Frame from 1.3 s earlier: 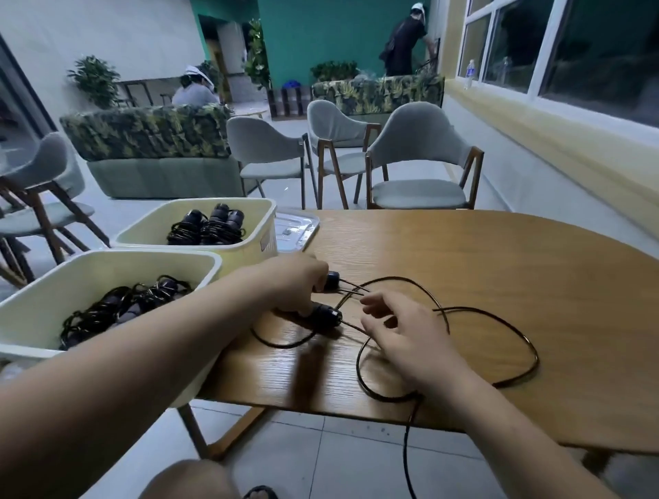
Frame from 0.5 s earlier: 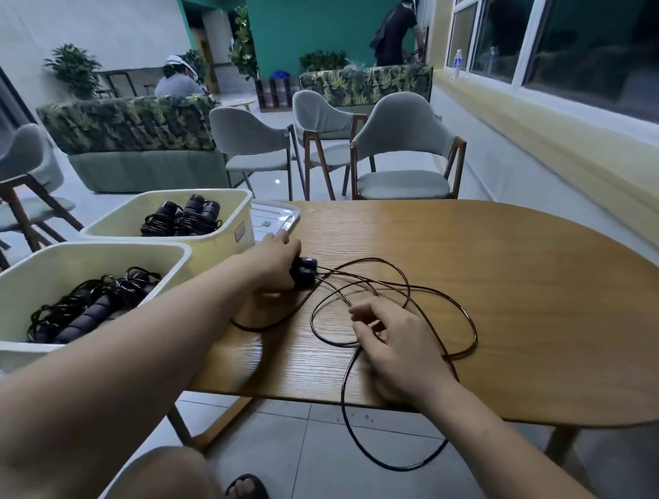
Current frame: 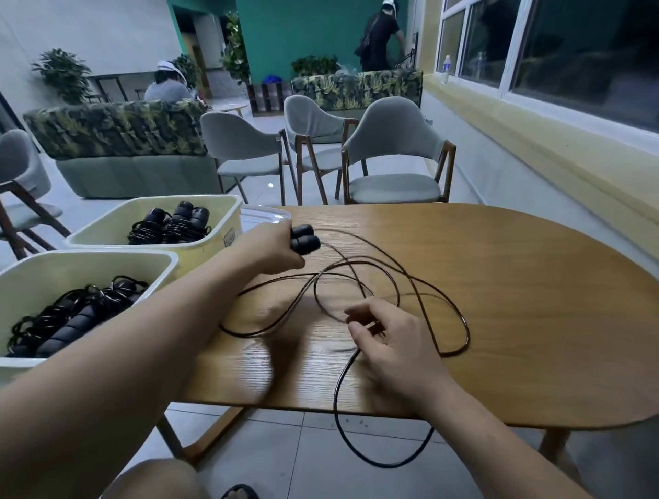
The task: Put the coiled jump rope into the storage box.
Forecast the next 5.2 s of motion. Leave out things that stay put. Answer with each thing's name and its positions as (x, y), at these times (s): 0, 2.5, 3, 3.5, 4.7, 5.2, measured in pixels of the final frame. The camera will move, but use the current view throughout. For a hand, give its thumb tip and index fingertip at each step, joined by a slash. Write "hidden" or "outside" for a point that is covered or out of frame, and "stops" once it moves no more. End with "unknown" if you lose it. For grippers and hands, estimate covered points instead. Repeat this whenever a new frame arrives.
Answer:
black jump rope with foam handles: (301, 241) (442, 299) (435, 312) (454, 294) (422, 378) (477, 294)
left hand: (296, 258)/(291, 247) (391, 272)/(404, 308) (411, 319)/(422, 335) (426, 326)/(425, 341) (402, 323)/(374, 330) (431, 332)/(411, 346)
right hand: (354, 323)/(346, 314) (450, 286)/(405, 289) (444, 296)/(392, 299) (462, 296)/(426, 295) (436, 385)/(433, 404) (486, 299)/(443, 306)

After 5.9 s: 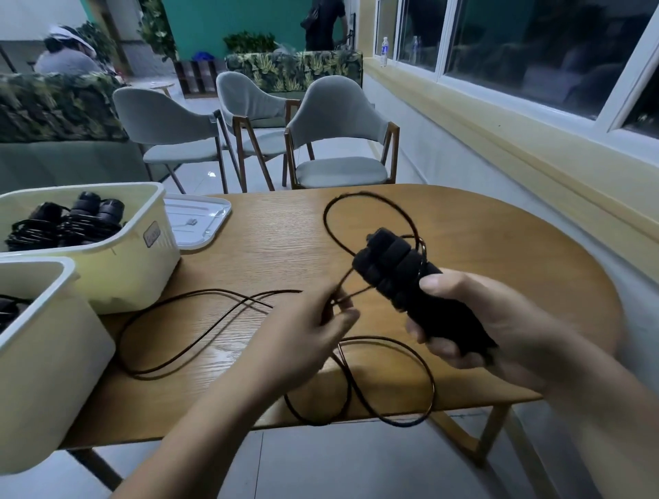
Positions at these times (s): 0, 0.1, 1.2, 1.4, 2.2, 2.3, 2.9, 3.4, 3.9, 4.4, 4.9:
black jump rope with foam handles: (420, 294) (410, 314) (398, 326) (405, 300) (405, 303) (399, 314) (390, 370) (379, 374) (419, 302) (426, 283) (402, 381)
left hand: (358, 310)/(349, 316) (344, 299)/(342, 298) unknown
right hand: (423, 288)/(394, 293) (414, 308)/(389, 316) outside (442, 300)/(388, 296) (392, 327)/(400, 298) (385, 339)/(379, 301) (383, 393)/(366, 387) (388, 354)/(384, 389) (429, 276)/(408, 305) (429, 268)/(413, 245) (396, 354)/(375, 360)

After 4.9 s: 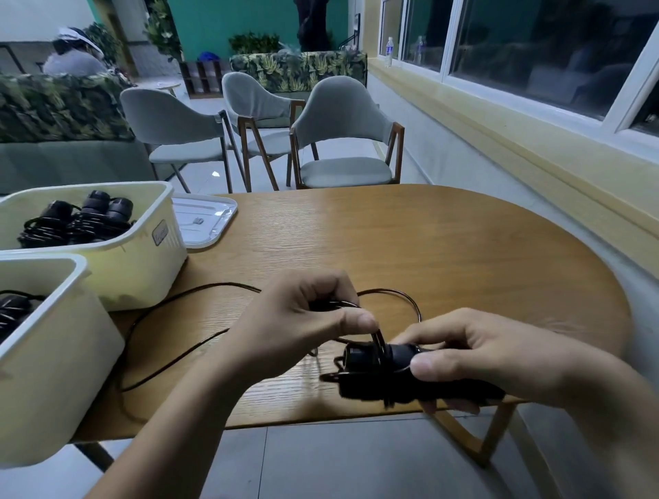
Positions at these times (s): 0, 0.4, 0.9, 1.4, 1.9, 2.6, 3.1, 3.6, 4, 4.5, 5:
black jump rope with foam handles: (410, 379) (424, 317) (452, 266) (425, 273) (428, 352) (426, 309) (425, 279) (432, 275) (449, 259) (432, 271) (416, 329)
left hand: (375, 321)/(350, 328) (366, 304)/(364, 344) (394, 299)/(383, 337) (382, 309)/(362, 328) (399, 368)/(364, 339) unknown
right hand: (404, 352)/(382, 358) (441, 285)/(388, 308) (482, 243)/(415, 242) (412, 277)/(415, 237) (425, 333)/(405, 327) unknown

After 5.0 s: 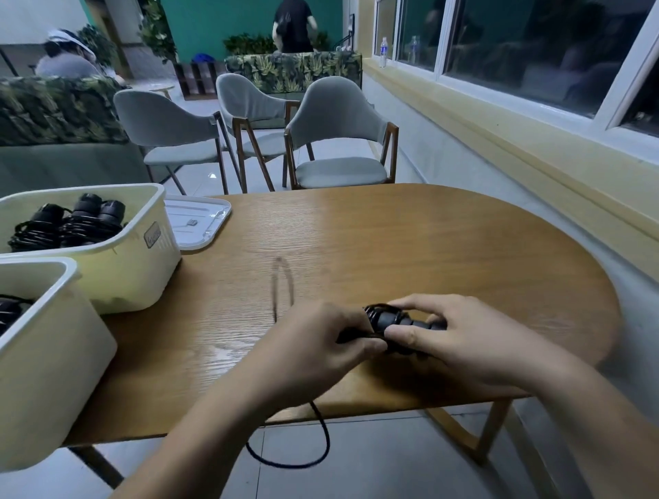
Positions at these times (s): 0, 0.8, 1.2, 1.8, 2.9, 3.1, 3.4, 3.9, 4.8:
black jump rope with foam handles: (406, 327) (405, 371) (430, 280) (437, 251) (420, 259) (433, 255) (428, 254) (403, 268) (406, 322)
left hand: (381, 344)/(373, 349) (373, 335)/(369, 343) (389, 319)/(379, 347) (395, 324)/(381, 358) (422, 381)/(388, 399) (403, 382)/(410, 384) (425, 387)/(409, 381) (408, 334)/(418, 337) (367, 330)/(366, 343)
right hand: (390, 326)/(381, 310) (426, 349)/(370, 358) (469, 267)/(408, 280) (449, 250)/(440, 245) (430, 259)/(413, 258) (451, 243)/(419, 247) (437, 252)/(420, 252) (400, 288)/(398, 261) (395, 335)/(394, 321)

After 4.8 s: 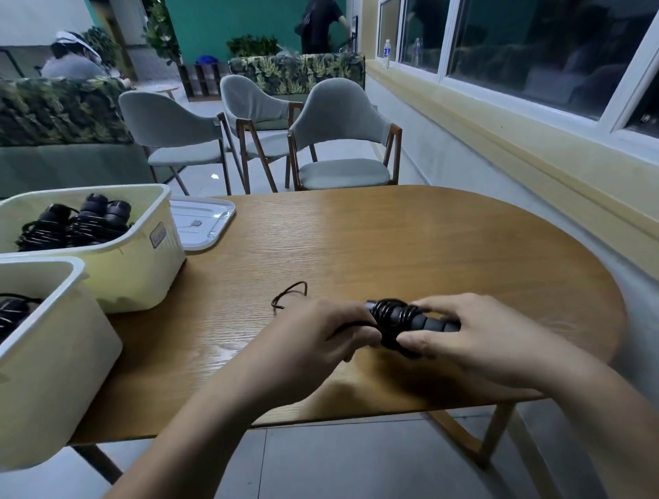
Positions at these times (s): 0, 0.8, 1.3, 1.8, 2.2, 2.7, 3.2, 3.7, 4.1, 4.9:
black jump rope with foam handles: (412, 324) (406, 399) (407, 351) (409, 309) (453, 274) (460, 257) (425, 263) (412, 277) (408, 284) (431, 264)
right hand: (401, 336)/(399, 322) (412, 374)/(395, 413) unknown

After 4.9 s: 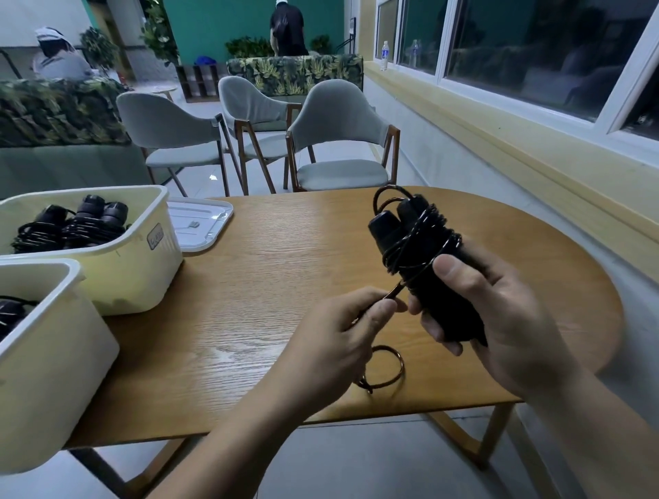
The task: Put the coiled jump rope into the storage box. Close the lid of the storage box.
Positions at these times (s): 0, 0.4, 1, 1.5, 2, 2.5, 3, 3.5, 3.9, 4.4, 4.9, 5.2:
black jump rope with foam handles: (428, 265) (425, 262) (397, 284) (380, 381) (402, 367) (405, 294) (378, 292) (312, 288) (170, 272) outside outside outside
left hand: (388, 304)/(404, 311) (400, 320)/(409, 328) (390, 318)/(352, 344) (381, 330)/(364, 325) (364, 336)/(360, 346) (380, 299)/(388, 334) (365, 331)/(388, 297) (306, 259)/(319, 268) (137, 225)/(179, 247) outside outside outside
right hand: (444, 260)/(413, 243) (430, 269)/(432, 215) (386, 304)/(395, 245) (384, 335)/(357, 358) (391, 347)/(442, 384) (429, 275)/(402, 279) (374, 317)/(383, 248) (307, 320)/(339, 236) (194, 288)/(207, 219) outside outside/(1, 241) outside/(28, 274)

